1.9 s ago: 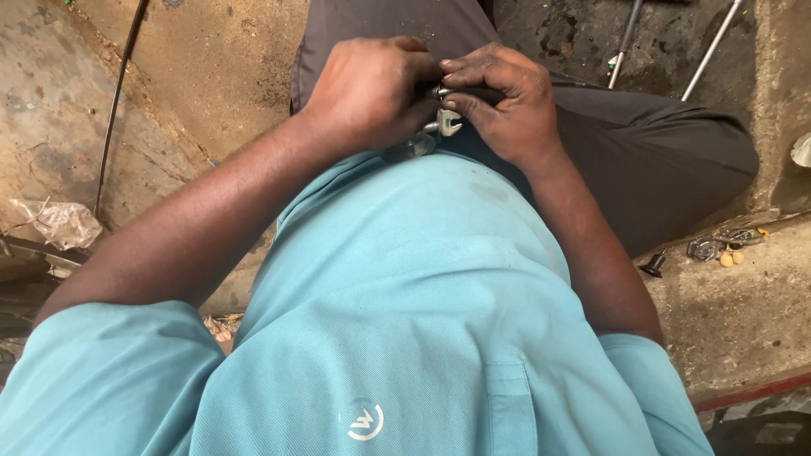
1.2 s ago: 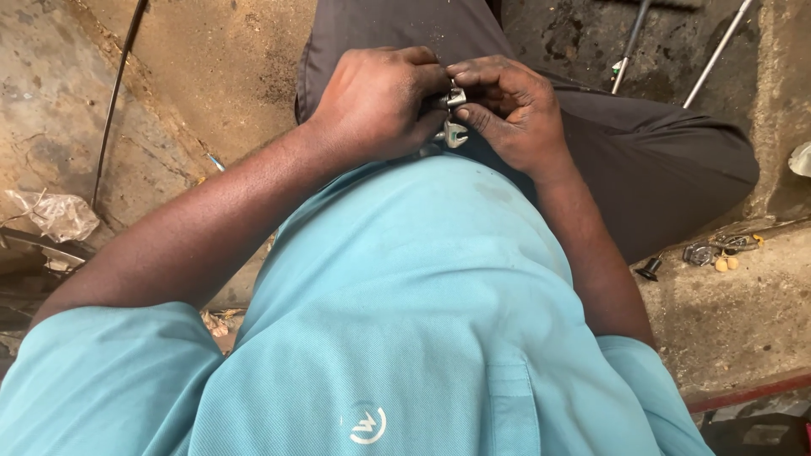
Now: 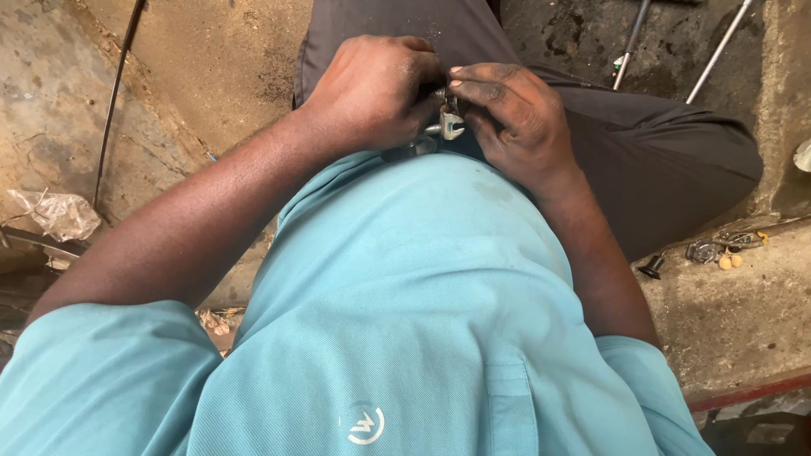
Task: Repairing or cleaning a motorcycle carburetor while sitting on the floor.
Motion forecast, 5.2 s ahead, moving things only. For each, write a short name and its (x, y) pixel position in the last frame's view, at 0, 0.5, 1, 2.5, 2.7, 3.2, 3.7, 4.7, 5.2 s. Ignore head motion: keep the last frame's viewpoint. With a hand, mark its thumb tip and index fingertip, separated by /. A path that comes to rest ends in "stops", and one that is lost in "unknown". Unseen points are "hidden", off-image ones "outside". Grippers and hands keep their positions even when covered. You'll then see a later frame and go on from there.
silver metal carburetor: (440, 122) (439, 125) (437, 123) (425, 130) (424, 132) (412, 132) (411, 132) (412, 123) (415, 125)
left hand: (436, 97)/(436, 78) (437, 100)/(436, 90) (434, 102)/(435, 92) (423, 117)/(410, 101) (424, 117)/(412, 98) (412, 115)/(405, 98) (405, 117)/(404, 92) (409, 113)/(403, 79) (409, 106)/(398, 86)
right hand: (460, 108)/(456, 88) (453, 114)/(455, 91) (450, 112)/(457, 91) (432, 117)/(432, 99) (432, 120)/(432, 98) (419, 121)/(416, 98) (423, 110)/(419, 101) (427, 95)/(419, 88) (422, 107)/(415, 92)

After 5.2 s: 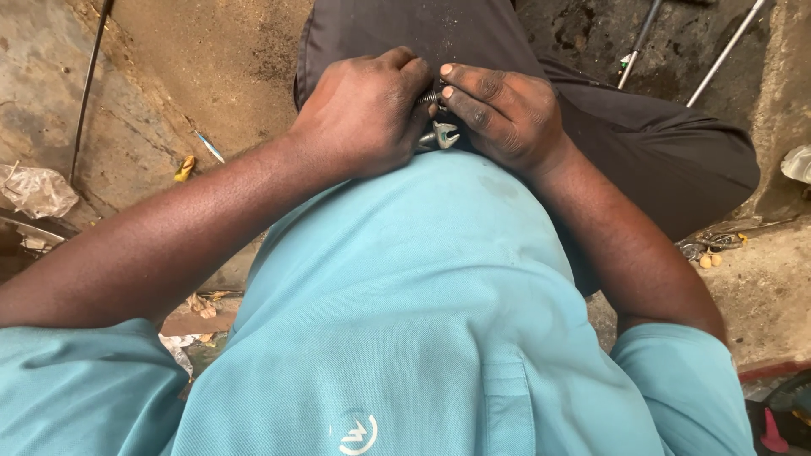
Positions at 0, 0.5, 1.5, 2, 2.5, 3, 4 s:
left hand: (430, 103)/(418, 81) (421, 114)/(419, 86) (422, 115)/(420, 91) (415, 111)/(414, 79) (431, 105)/(418, 76) (440, 102)/(418, 79) (432, 103)/(413, 80)
right hand: (443, 106)/(440, 91) (447, 101)/(442, 89) (444, 115)/(437, 83) (440, 107)/(435, 76) (450, 88)/(456, 65) (449, 83)/(447, 73) (441, 93)/(442, 84)

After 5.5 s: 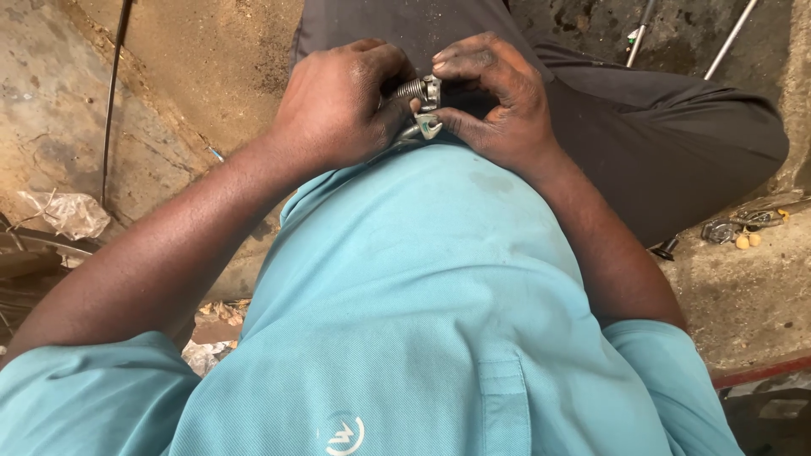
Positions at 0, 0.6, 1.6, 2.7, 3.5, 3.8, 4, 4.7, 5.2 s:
silver metal carburetor: (419, 118) (419, 120) (415, 120) (401, 122) (400, 124) stops
left hand: (417, 101)/(401, 82) (417, 94)/(403, 83) (412, 99)/(394, 84) (400, 102)/(388, 86) (404, 93)/(387, 85) stops
right hand: (426, 121)/(435, 73) (429, 116)/(430, 74) (427, 122)/(423, 72) (411, 120)/(409, 81) (407, 115)/(406, 76) (405, 115)/(404, 75) (404, 113)/(403, 78) (406, 103)/(403, 69) (405, 108)/(397, 66)

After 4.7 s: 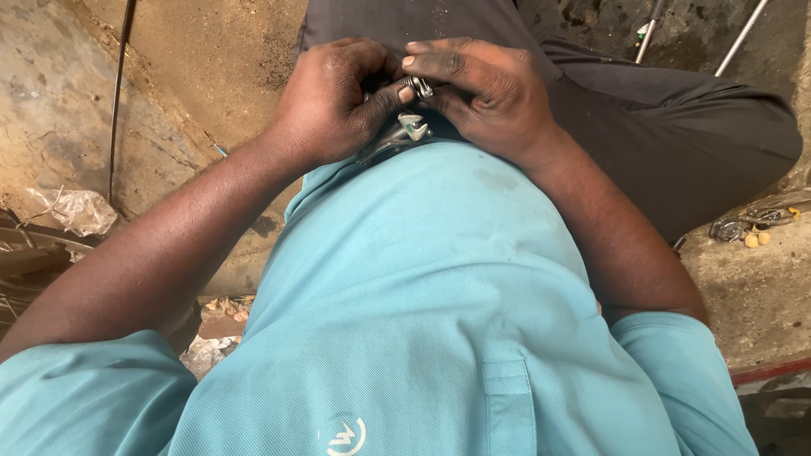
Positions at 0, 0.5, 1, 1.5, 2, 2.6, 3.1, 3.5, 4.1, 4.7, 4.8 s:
silver metal carburetor: (404, 124) (401, 126) (401, 124) (403, 125) (405, 125) (398, 120) (363, 80) (367, 74) (372, 96) (379, 122) (379, 121)
left hand: (410, 92)/(392, 78) (411, 94)/(390, 81) (401, 101)/(386, 86) (398, 100)/(387, 83) (398, 97)/(387, 88) (398, 87)/(382, 81) (364, 25)/(374, 36) (366, 24)/(374, 33) (380, 35)/(393, 37) (394, 71)/(392, 61) (394, 71)/(389, 55)
right hand: (412, 103)/(410, 69) (412, 108)/(404, 65) (414, 113)/(400, 72) (420, 110)/(406, 63) (416, 101)/(400, 87) (414, 98)/(395, 63) (406, 40)/(403, 30) (413, 34)/(413, 31) (405, 55)/(385, 17) (411, 94)/(396, 51) (411, 92)/(398, 49)

